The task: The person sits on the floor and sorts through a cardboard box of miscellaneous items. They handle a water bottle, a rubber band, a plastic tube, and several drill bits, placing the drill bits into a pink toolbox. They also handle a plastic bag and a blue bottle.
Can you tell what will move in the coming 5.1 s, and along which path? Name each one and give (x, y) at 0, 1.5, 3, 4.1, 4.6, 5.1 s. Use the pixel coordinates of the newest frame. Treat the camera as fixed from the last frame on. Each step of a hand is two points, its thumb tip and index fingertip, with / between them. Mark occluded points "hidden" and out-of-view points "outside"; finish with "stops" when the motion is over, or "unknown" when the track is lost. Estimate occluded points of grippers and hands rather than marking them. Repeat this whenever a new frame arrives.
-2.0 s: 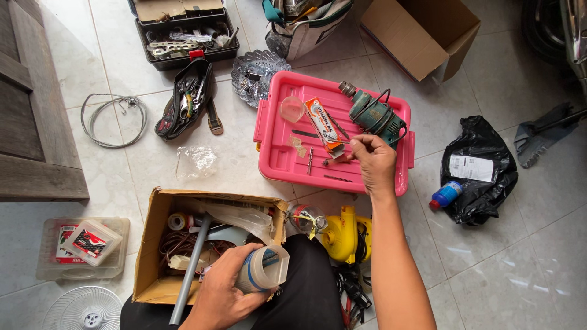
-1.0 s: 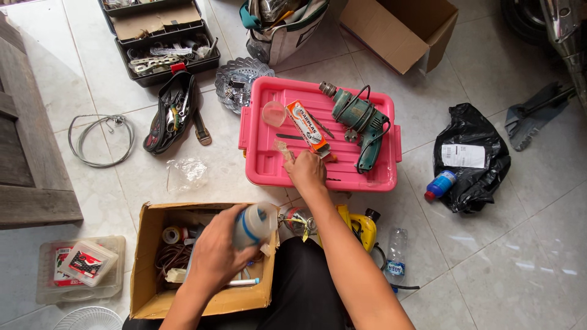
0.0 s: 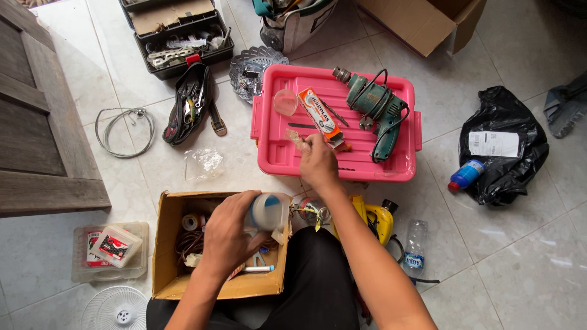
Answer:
clear plastic tube with blue label: (266, 212) (275, 235) (305, 157) (282, 177) (287, 157) (285, 128)
clear bit sleeve with orange end: (343, 148) (343, 148) (367, 157) (347, 155) stops
left hand: (269, 228)/(258, 191) (287, 257)/(272, 216) (301, 175)/(311, 141) (295, 191)/(311, 168) (297, 181)/(303, 159) (294, 138)/(306, 125)
right hand: (304, 144)/(307, 141) (332, 155)/(347, 148) (364, 167)/(365, 163) (316, 169)/(296, 169) (315, 170)/(302, 165) (344, 170)/(338, 165)

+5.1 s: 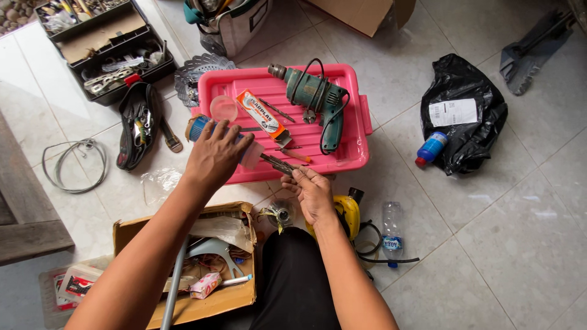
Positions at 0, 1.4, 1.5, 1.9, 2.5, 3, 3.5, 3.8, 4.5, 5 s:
bunch of drill bits: (283, 166) (252, 237) (251, 238) (250, 242) (243, 242) (243, 238) (255, 237) (253, 238) (255, 236) (266, 213)
thin drill bit: hidden hidden hidden hidden hidden hidden hidden hidden (311, 135) (307, 149)
left hand: (238, 149)/(248, 133) (231, 225)/(246, 215) (227, 224)/(242, 214) (219, 227)/(237, 217) (206, 231)/(246, 218) (209, 234)/(251, 219) (229, 216)/(259, 214) (229, 217)/(258, 218) (248, 215)/(261, 216) (258, 197)/(266, 195)
right hand: (297, 173)/(291, 169) (276, 249)/(267, 241) (275, 253)/(269, 243) (277, 262)/(275, 252) (255, 253)/(256, 240) (253, 256)/(256, 251) (306, 162)/(309, 159) (311, 152)/(313, 149) (318, 149)/(311, 142) (309, 149)/(308, 151)

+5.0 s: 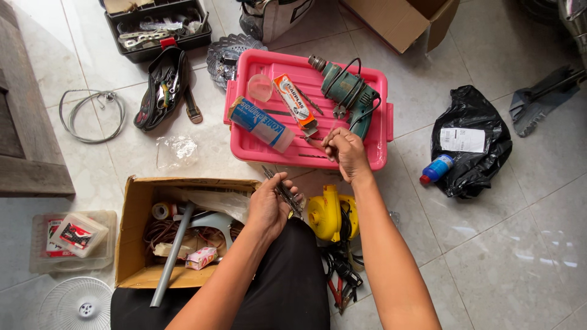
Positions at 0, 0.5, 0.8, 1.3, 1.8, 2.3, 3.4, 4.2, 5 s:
clear plastic tube with blue label: (261, 125) (261, 125) (261, 125) (261, 125) (261, 125) (261, 125) (277, 154) (267, 153) (268, 137)
bunch of drill bits: (283, 191) (280, 195) (277, 193) (283, 184) (297, 183) (306, 173) hidden hidden hidden
clear bit sleeve with orange end: (316, 144) (316, 144) (316, 144) (316, 144) (316, 144) (316, 144) (316, 144) (315, 150) (327, 142)
thin drill bit: (330, 138) (306, 136) (309, 136) stops
left hand: (278, 174)/(285, 174) (275, 176)/(281, 178) (271, 175)/(281, 176) (274, 172)/(282, 167) (295, 173)/(300, 170) (301, 171)/(298, 166) (284, 173)/(280, 132) (276, 168)/(271, 135) (272, 155)/(278, 123)
right hand: (333, 138)/(331, 140) (301, 143)/(312, 146) (294, 140)/(301, 140) (325, 169)/(322, 167) (312, 189)/(305, 200) (312, 185)/(306, 192) (296, 155)/(299, 177) (326, 154)/(328, 151) (325, 146)/(329, 145)

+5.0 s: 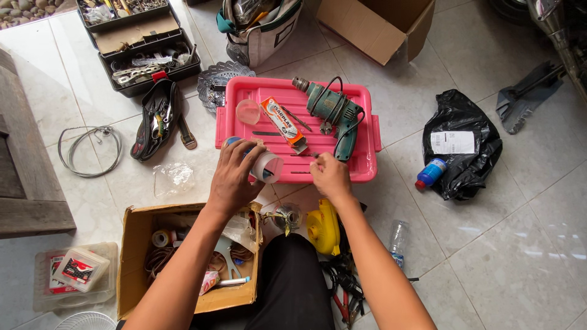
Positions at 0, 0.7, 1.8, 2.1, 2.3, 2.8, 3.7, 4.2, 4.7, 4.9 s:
clear plastic tube with blue label: (255, 160) (242, 168) (236, 173) (239, 172) (243, 173) (250, 172) (212, 173) (221, 169) (231, 165) (240, 160)
black drill bit: (302, 172) (302, 172) (302, 172) (302, 172) (303, 170) (285, 171) hidden hidden hidden hidden
flat dark saw blade: (267, 134) (267, 134) (267, 134) (267, 134) (267, 134) (267, 134) (267, 134) (257, 146) hidden hidden
left hand: (261, 177)/(262, 147) (251, 185)/(245, 153) (244, 192)/(238, 157) (246, 192)/(240, 157) (251, 192)/(245, 158) (256, 189)/(251, 158) (223, 190)/(208, 156) (232, 187)/(216, 154) (240, 182)/(241, 151) (245, 175)/(252, 145)
right hand: (315, 163)/(319, 161) (310, 162)/(312, 159) (313, 170)/(316, 170) (314, 170)/(319, 166) (313, 168)/(318, 165) (298, 180)/(302, 185) (274, 145)/(273, 144) (271, 139)/(265, 139) (305, 136)/(311, 131) (305, 143)/(309, 145)

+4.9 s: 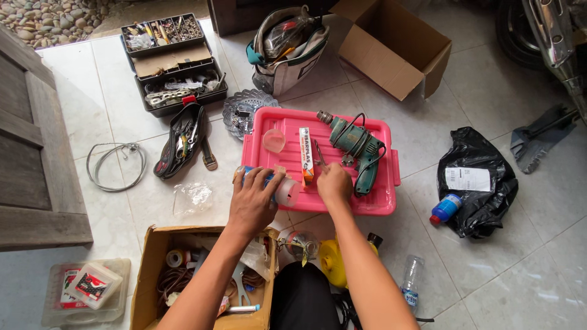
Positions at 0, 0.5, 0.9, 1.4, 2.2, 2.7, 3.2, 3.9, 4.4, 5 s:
clear plastic tube with blue label: (269, 186) (281, 176) stops
clear bit sleeve with orange end: hidden hidden hidden hidden hidden (298, 289) outside outside outside outside
thin drill bit: hidden hidden hidden hidden hidden hidden (279, 325) outside outside outside
long dark twist drill bit: (319, 153) (337, 183) (337, 191) (340, 203) (329, 183) stops
left hand: (271, 200)/(280, 171) (282, 187)/(297, 167) (328, 194)/(326, 169) (331, 196)/(330, 177) (304, 217)/(302, 205) (290, 304)/(291, 294) outside outside outside outside
right hand: (325, 170)/(328, 171) (341, 204)/(335, 206) (341, 213)/(335, 213) (342, 224)/(344, 222) (344, 199)/(335, 202) (300, 287)/(290, 274) (303, 322)/(293, 316) (282, 307)/(262, 328) (276, 306)/outside (281, 313)/outside

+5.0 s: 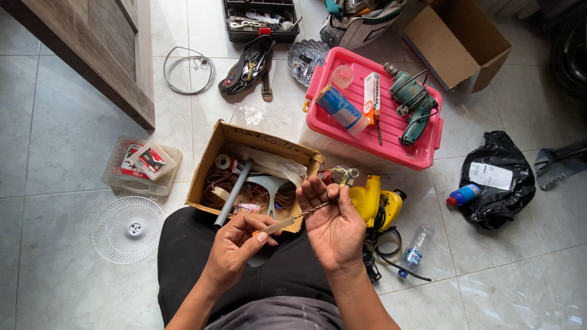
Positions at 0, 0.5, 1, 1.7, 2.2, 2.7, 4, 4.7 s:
clear plastic tube with blue label: (343, 109) (343, 109) (343, 109) (343, 109) (343, 109) (354, 126) (315, 153) (305, 215)
translucent tube cap: (342, 76) (342, 76) (342, 76) (342, 76) (342, 76) (342, 76) (342, 141) (346, 196)
clear bit sleeve with orange end: (274, 227) (284, 226) (286, 227) (298, 224) (381, 191) (390, 144) hidden hidden
thin drill bit: (313, 209) (299, 219) (297, 224) hidden hidden hidden hidden hidden
left hand: (264, 235)/(268, 230) (274, 235)/(280, 229) (276, 238)/(278, 230) (288, 230)/(286, 222) (344, 179)/(349, 145) (342, 137)/(359, 110) (313, 174)/(314, 142) (306, 223)/(311, 222)
right hand: (349, 185)/(333, 194) (330, 206)/(310, 216) (311, 227)/(305, 213) (314, 224)/(308, 219) (394, 201)/(390, 197) (400, 152)/(401, 149) (339, 166)/(339, 125) (346, 218)/(333, 178)

